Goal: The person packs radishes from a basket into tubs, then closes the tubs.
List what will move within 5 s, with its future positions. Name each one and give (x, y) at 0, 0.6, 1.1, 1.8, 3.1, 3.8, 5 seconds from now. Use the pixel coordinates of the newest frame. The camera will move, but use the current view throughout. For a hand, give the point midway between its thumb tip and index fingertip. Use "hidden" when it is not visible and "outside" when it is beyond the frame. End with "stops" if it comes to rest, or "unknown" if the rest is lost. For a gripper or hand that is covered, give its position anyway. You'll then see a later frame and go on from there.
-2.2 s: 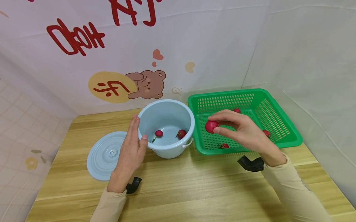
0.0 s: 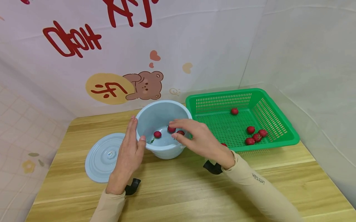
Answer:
round red radish: (171, 129) (162, 129) stops
red radish with stem: (224, 145) (224, 145) (224, 145) (224, 145) (224, 145) (222, 145) (224, 136)
right hand: (171, 133) (211, 125) (219, 129) (220, 135) (220, 142) (221, 147) (224, 136)

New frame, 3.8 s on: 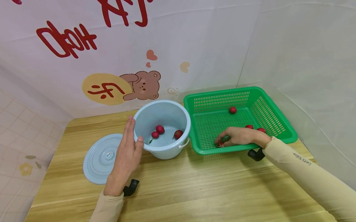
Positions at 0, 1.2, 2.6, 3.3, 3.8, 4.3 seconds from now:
red radish with stem: (220, 145) (222, 136) (200, 123) (181, 123) (173, 128) (170, 132)
right hand: (219, 146) (222, 135) (204, 122) (185, 124) (174, 130) (170, 131)

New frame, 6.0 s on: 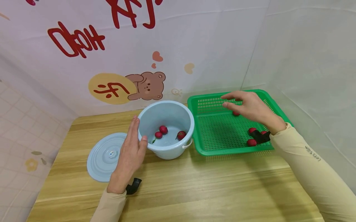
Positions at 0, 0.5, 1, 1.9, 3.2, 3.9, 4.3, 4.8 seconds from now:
round red radish: (236, 113) (236, 113) (236, 113) (236, 113) (236, 113) (237, 106) (237, 101) (225, 102)
right hand: (224, 102) (231, 102) (236, 101) (236, 111) (236, 114) (237, 106) (237, 101) (227, 102)

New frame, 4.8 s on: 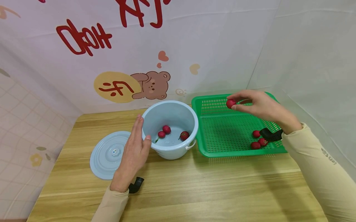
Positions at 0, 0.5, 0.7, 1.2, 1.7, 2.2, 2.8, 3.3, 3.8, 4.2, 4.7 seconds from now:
round red radish: (231, 104) (217, 108) (210, 111) (192, 121) (180, 129) (176, 133) (178, 143) stops
right hand: (232, 103) (218, 108) (210, 112) (192, 122) (181, 131) (175, 136) (188, 135) (214, 135) (240, 131) (252, 129) (258, 127)

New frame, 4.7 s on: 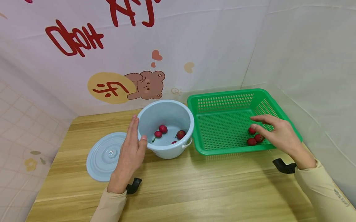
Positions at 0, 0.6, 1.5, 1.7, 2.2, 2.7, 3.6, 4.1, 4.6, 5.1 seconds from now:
round red radish: (252, 131) (252, 131) (252, 131) (252, 131) (251, 131) (251, 130) (254, 124) (255, 122) (246, 120) (225, 118)
right hand: (253, 124) (253, 125) (250, 128) (250, 128) (250, 131) (251, 131) (257, 124) (257, 123) (250, 121) (230, 118)

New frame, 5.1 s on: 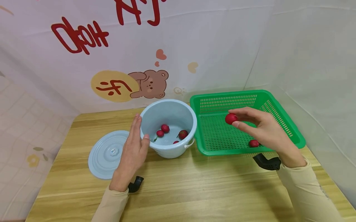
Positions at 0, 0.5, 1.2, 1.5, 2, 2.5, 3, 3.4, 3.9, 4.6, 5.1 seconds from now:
round red radish: (231, 119) (207, 117) (184, 122) (179, 125) (166, 141) stops
right hand: (234, 119) (209, 118) (183, 124) (177, 127) (176, 130) (201, 131) (230, 130) (243, 131) (254, 130) (256, 134) (252, 138)

